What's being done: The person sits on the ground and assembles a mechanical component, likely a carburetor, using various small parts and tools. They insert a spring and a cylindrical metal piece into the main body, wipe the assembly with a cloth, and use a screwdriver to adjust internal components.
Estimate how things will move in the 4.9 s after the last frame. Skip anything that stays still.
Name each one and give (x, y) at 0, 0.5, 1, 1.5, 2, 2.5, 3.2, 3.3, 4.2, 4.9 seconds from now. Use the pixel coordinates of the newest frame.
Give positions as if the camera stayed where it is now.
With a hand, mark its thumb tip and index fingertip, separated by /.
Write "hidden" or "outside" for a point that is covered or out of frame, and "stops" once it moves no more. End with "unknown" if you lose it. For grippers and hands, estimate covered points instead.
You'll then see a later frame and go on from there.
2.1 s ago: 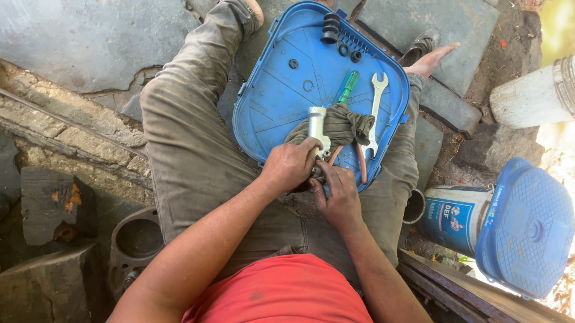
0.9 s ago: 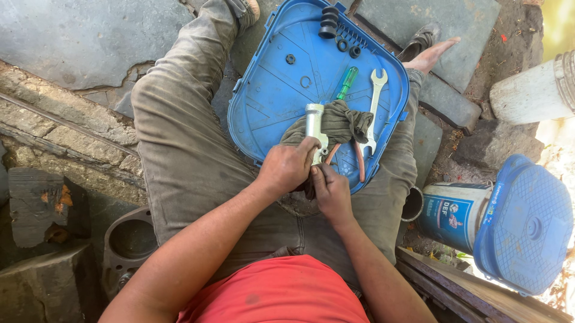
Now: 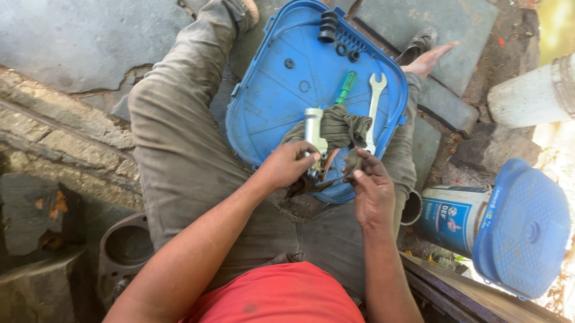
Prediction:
dirty olive cloth rag: (346, 168) (336, 171) (354, 167) (308, 182) (307, 185) (316, 186) (314, 190) (315, 194) (314, 196) (299, 187)
left hand: (319, 156)/(317, 154) (321, 161)/(323, 159) (316, 155)/(326, 149) (311, 161)/(316, 154) (315, 166)/(320, 161) (314, 163)/(318, 156) (314, 161)/(314, 153) (314, 163)/(315, 152) (313, 166)/(315, 151) (315, 162)/(320, 151)
right hand: (356, 174)/(359, 151) (337, 178)/(342, 161) (379, 169)/(378, 158) (309, 194)/(315, 173) (312, 197)/(311, 177) (308, 195)/(319, 178) (318, 168)/(314, 175) (318, 169)/(308, 179) (318, 166)/(309, 170) (315, 165)/(306, 168)

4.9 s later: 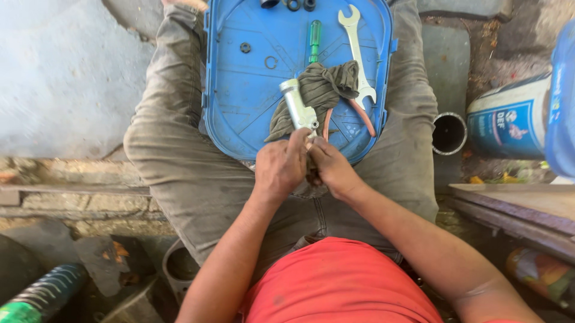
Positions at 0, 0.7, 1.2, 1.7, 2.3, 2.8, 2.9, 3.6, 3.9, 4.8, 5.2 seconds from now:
black and metal piston: hidden (288, 131) (264, 126) (267, 126) (261, 125) (271, 135) (271, 136) (269, 128) (267, 129) (272, 142) (277, 146)
dirty olive cloth rag: (311, 166) (298, 152) (301, 172) stops
black rubber seal ring: (294, 4) (294, 4) (294, 4) (294, 4) (301, 24) (324, 113) (322, 95) hidden hidden hidden hidden
thin metal washer: hidden (279, 8) (279, 8) (279, 8) (279, 8) (279, 8) (279, 8) (274, 31) (273, 41) (288, 90) (276, 145)
left hand: (304, 143)/(305, 130) (287, 135)/(290, 124) (254, 113)/(269, 109) (259, 110)/(268, 114) (254, 109)/(262, 118) (264, 117)/(274, 123) (265, 119)/(273, 127) (263, 115)/(269, 126) (261, 115)/(268, 126) (260, 113)/(274, 132) (274, 114)/(279, 136)
right hand: (309, 144)/(302, 150) (294, 162)/(301, 142) (361, 108)/(366, 95) (304, 38)/(304, 25) (296, 32)/(298, 26) (323, 116)/(323, 112) (322, 104)/(321, 94) (281, 47)/(279, 36) (276, 49)/(277, 29) (290, 86)/(293, 83) (286, 140)/(285, 137)

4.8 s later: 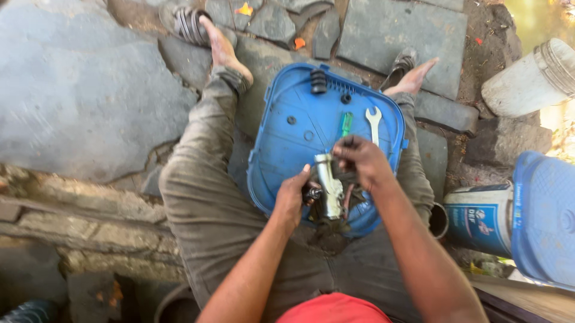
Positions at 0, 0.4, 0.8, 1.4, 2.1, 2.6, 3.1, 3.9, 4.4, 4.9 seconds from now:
black and metal piston: (312, 194) (316, 199) (321, 202) (324, 205) (326, 207) (332, 215) (330, 211) (346, 205) (341, 202) (344, 199)
thin metal washer: (336, 153) (321, 198) (323, 201) (323, 205) (326, 206) hidden hidden hidden hidden hidden
left hand: (306, 167)/(315, 186) (321, 170)/(320, 190) (320, 172)/(319, 190) (319, 173)/(330, 175) (314, 174)/(329, 180) (390, 216)/(399, 201) unknown
right hand: (338, 149)/(339, 147) (329, 196)/(328, 193) (330, 208)/(326, 194) (319, 219)/(324, 194) (321, 216)/(326, 201) (331, 215)/(333, 204) (325, 218)/(329, 206) (340, 213)/(341, 200) (335, 209)/(338, 195) (338, 208)/(342, 195)

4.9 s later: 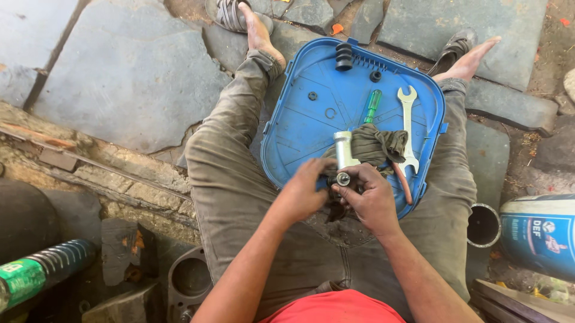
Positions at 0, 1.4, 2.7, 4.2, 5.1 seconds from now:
left hand: (328, 186)/(337, 161) (330, 180)/(342, 182) (332, 184)/(341, 184) (336, 188)/(341, 177) (335, 190)/(336, 179)
right hand: (336, 189)/(341, 176) (348, 187)/(347, 172) (353, 182)/(355, 175) (346, 188)/(349, 176) (344, 191)/(349, 179)

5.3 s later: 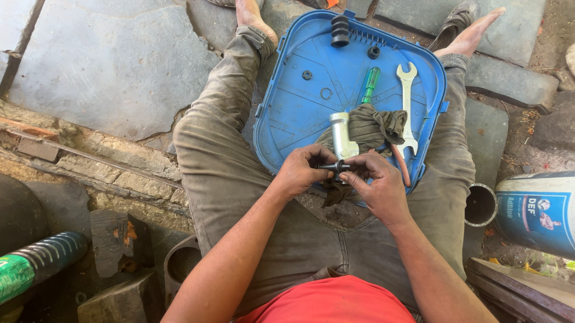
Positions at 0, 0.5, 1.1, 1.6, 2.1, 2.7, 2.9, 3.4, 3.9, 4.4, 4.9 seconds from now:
black and metal piston: (333, 167) (325, 154) (319, 141) (324, 150) (325, 155) (323, 160) (323, 159) (324, 160) (327, 165) (327, 175) (327, 180)
black rubber seal ring: (340, 167) (330, 152) (323, 138) (330, 147) hidden hidden hidden hidden hidden hidden hidden
small black rubber cup seal: (306, 75) (306, 75) (312, 79) (345, 141) (327, 153) (327, 159) (327, 158) (328, 161) (328, 165) (328, 175) (326, 180)
left hand: (332, 175)/(333, 163) (323, 164)/(322, 150) (312, 148)/(316, 140) (318, 152)/(324, 147) (319, 157)/(326, 152) (322, 163)/(329, 156) (323, 164)/(330, 156) (324, 163)/(331, 157) (318, 156)/(327, 162) (328, 151)/(335, 166) (334, 158)/(337, 172)
right hand: (341, 177)/(346, 163) (353, 137)/(355, 128) (307, 84)/(311, 75) (345, 149)/(346, 133) (331, 163)/(333, 144) (332, 165)/(335, 154) (332, 167)/(334, 155) (333, 167)/(334, 155) (335, 171)/(334, 157) (340, 173)/(336, 166) (335, 178)/(333, 174)

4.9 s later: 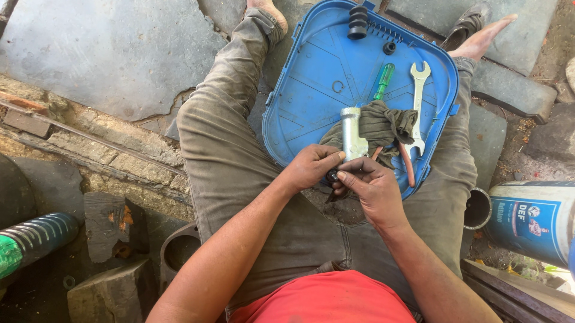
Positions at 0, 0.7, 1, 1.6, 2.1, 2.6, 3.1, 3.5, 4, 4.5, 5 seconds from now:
small black rubber cup seal: (333, 176) (336, 169) (336, 169) (330, 169) (335, 170) (339, 170) (333, 164) (333, 164) (336, 169) stops
left hand: (341, 154)/(343, 168) (343, 144)/(345, 160) (343, 143)/(347, 158) (340, 146)/(351, 147) (339, 146)/(346, 146) (339, 144)/(338, 144) (337, 140)/(336, 140) (333, 141)/(334, 144) (332, 145)/(335, 144) (338, 148)/(341, 151) (336, 140)/(336, 140)

